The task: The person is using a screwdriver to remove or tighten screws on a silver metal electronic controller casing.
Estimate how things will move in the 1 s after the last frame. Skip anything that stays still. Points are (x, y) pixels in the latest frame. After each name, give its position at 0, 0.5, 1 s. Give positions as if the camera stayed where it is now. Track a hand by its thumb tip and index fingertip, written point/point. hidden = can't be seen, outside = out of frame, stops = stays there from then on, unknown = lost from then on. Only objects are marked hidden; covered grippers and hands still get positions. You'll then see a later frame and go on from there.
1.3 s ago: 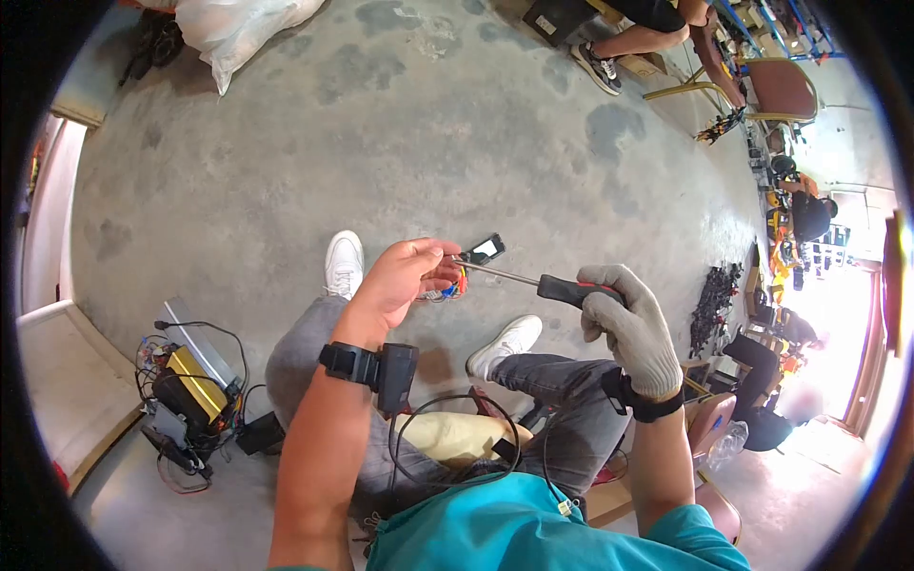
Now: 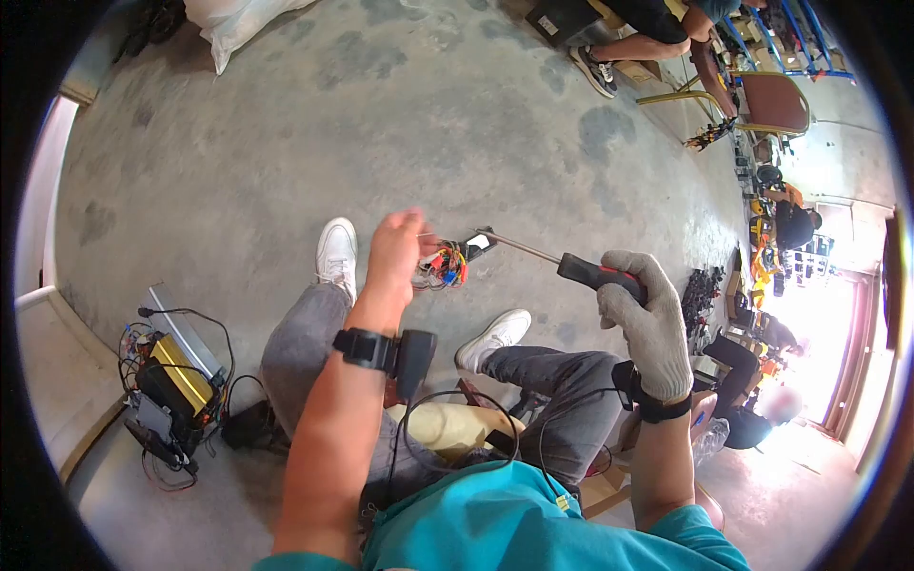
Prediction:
screwdriver with black and red handle: (567, 266) (490, 250) (465, 236)
left hand: (434, 222)/(435, 229) (468, 270)/(402, 248) (462, 278)/(413, 245)
right hand: (603, 294)/(603, 268) (522, 268)/(526, 241) (490, 250)/(491, 226)

